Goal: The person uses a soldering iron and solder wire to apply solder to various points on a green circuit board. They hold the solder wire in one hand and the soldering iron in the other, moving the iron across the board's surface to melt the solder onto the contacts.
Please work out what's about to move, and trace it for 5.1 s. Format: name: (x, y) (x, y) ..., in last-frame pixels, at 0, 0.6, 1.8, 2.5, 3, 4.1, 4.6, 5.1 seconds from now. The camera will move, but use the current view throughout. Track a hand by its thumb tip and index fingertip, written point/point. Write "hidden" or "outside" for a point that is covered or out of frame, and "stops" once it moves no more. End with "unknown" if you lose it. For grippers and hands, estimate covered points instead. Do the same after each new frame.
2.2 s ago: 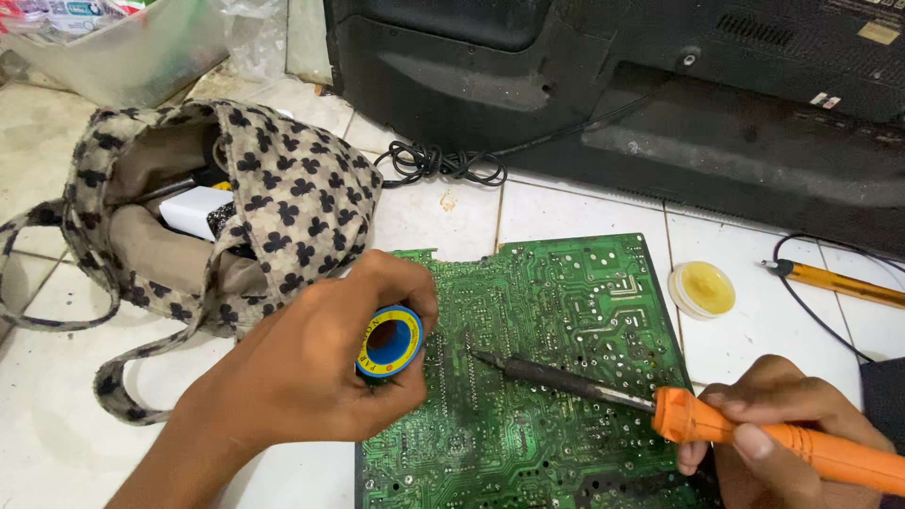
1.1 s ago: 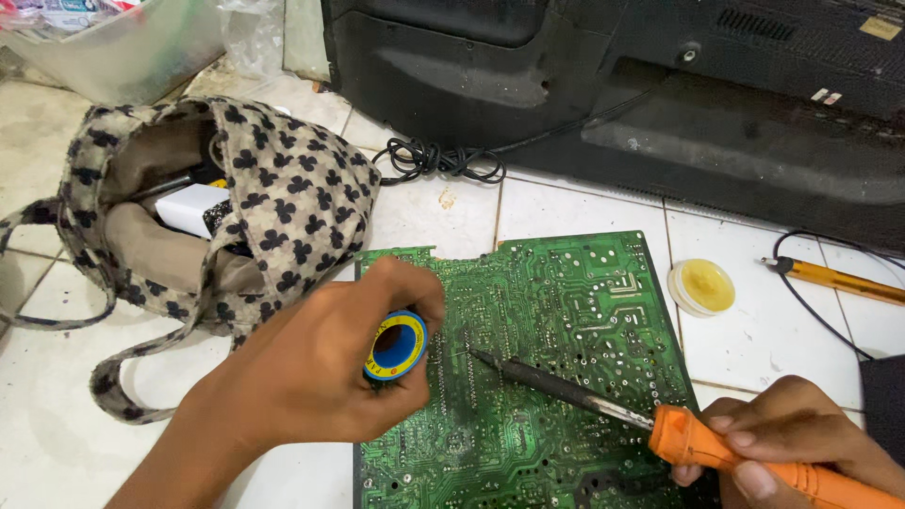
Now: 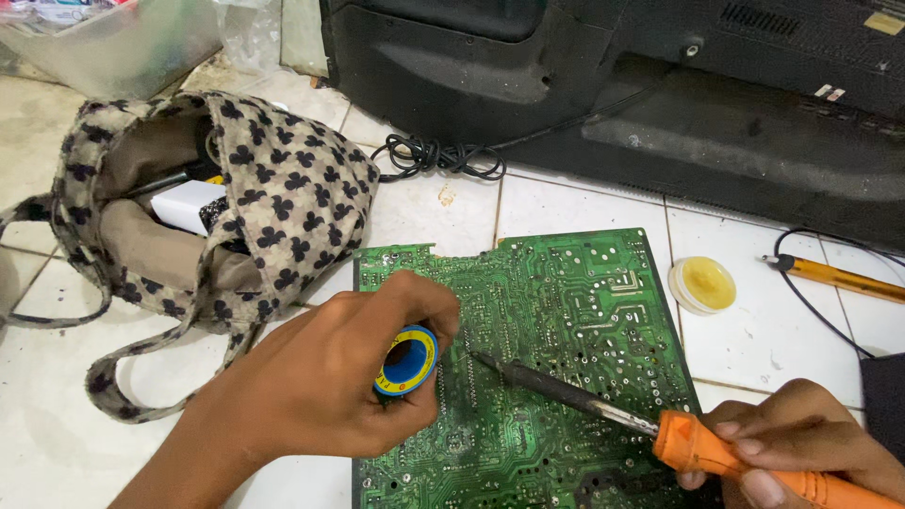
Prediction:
orange-handled soldering iron: (682, 441) (682, 444) (683, 446) (686, 450) (685, 451) (685, 457) stops
blue and yellow solder wire spool: (406, 361) (409, 362) (412, 368) (414, 370) (416, 373) (419, 378) (423, 383) (425, 384)
left hand: (417, 391)/(442, 328) (424, 391)/(446, 329) (429, 396)/(450, 335) (431, 396)/(453, 333) (433, 397)/(455, 336) (436, 401)/(458, 341) (441, 407)/(461, 347) (439, 406)/(464, 348)
right hand: (755, 480)/(733, 437) (739, 458)/(721, 494) (761, 477)/(745, 445) (748, 463)/(727, 486) (767, 487)/(743, 444) (767, 492)/(752, 466) (768, 497)/(751, 456) (771, 496)/(764, 475)

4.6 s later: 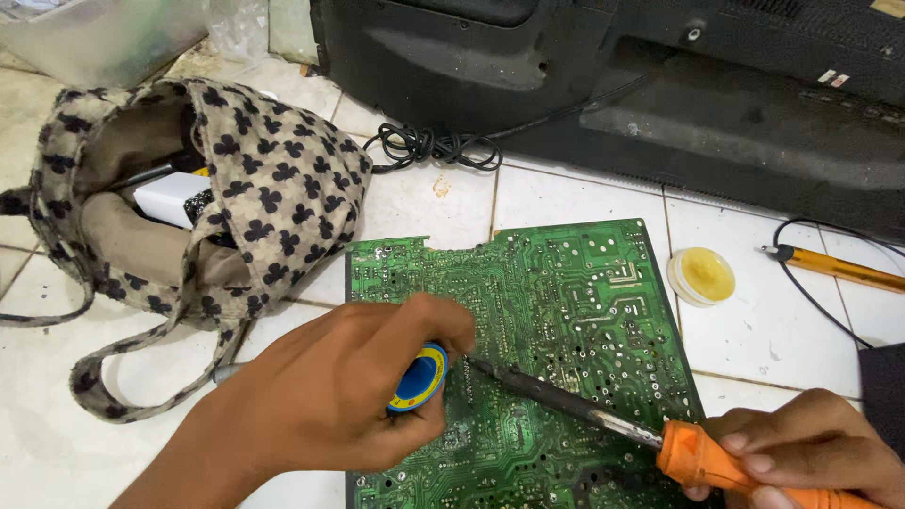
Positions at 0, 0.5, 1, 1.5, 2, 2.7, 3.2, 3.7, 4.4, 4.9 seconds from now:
left hand: (436, 402)/(457, 340) (434, 400)/(460, 342) (434, 398)/(457, 339) (435, 402)/(457, 342) (436, 402)/(464, 343) (439, 398)/(458, 338) (437, 401)/(459, 337) (438, 403)/(462, 340) (440, 409)/(461, 356) (435, 415)/(459, 360)
right hand: (768, 489)/(750, 448) (770, 488)/(764, 467) (769, 495)/(765, 470) (770, 492)/(757, 457) (773, 492)/(762, 458) (748, 463)/(713, 497) (773, 484)/(755, 440) (755, 460)/(710, 452) (783, 486)/(764, 457) (788, 491)/(774, 462)

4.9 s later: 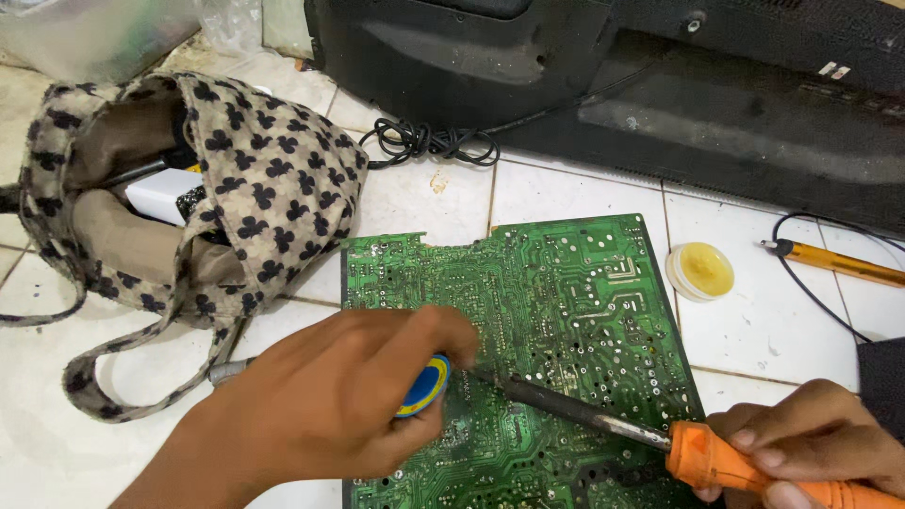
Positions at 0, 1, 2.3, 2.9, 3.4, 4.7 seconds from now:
orange-handled soldering iron: (690, 452) (689, 449) (683, 392) (682, 392) (689, 389) (682, 393)
blue and yellow solder wire spool: (423, 386) (423, 377) (374, 234) (365, 227) (328, 227) (310, 235)
green circuit board: (520, 375) (520, 375) (515, 385) (514, 383) (500, 381) (500, 388)
left hand: (431, 412)/(455, 357) (437, 406)/(458, 345) (404, 238)/(410, 215) (396, 237)/(388, 200) (370, 227)/(347, 191) (360, 231)/(328, 207)
right hand: (786, 486)/(771, 456) (771, 462)/(729, 457) (743, 409)/(738, 393) (751, 411)/(742, 389) (758, 410)/(750, 393) (750, 420)/(728, 394)

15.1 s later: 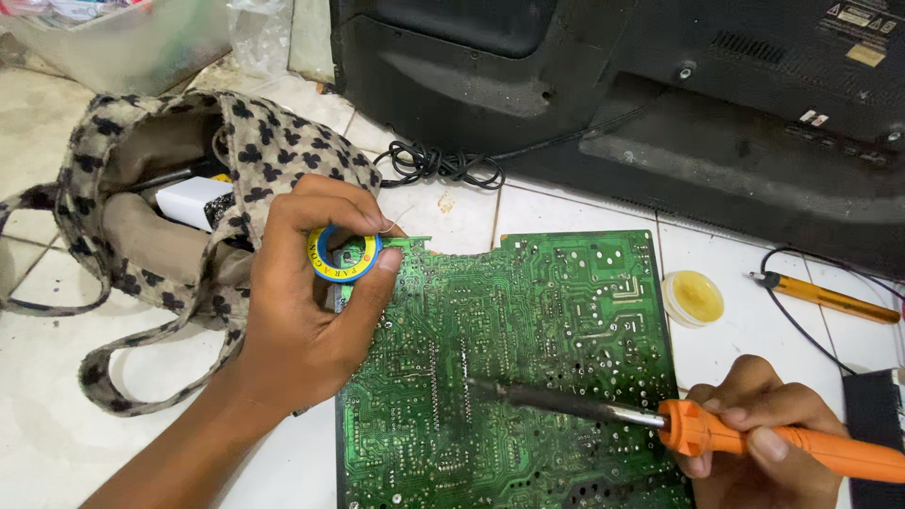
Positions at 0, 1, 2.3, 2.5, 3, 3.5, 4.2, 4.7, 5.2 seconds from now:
orange-handled soldering iron: (686, 427) (684, 424) (732, 379) (885, 354) (850, 334) (685, 421) (686, 408) stops
right hand: (756, 439)/(736, 428) (757, 447)/(740, 435) (810, 394)/(778, 379) (891, 359)/(882, 346) (900, 385)/(904, 346) (763, 443)/(734, 420) (752, 418)/(729, 408) (754, 406)/(736, 406) (747, 410)/(735, 409)

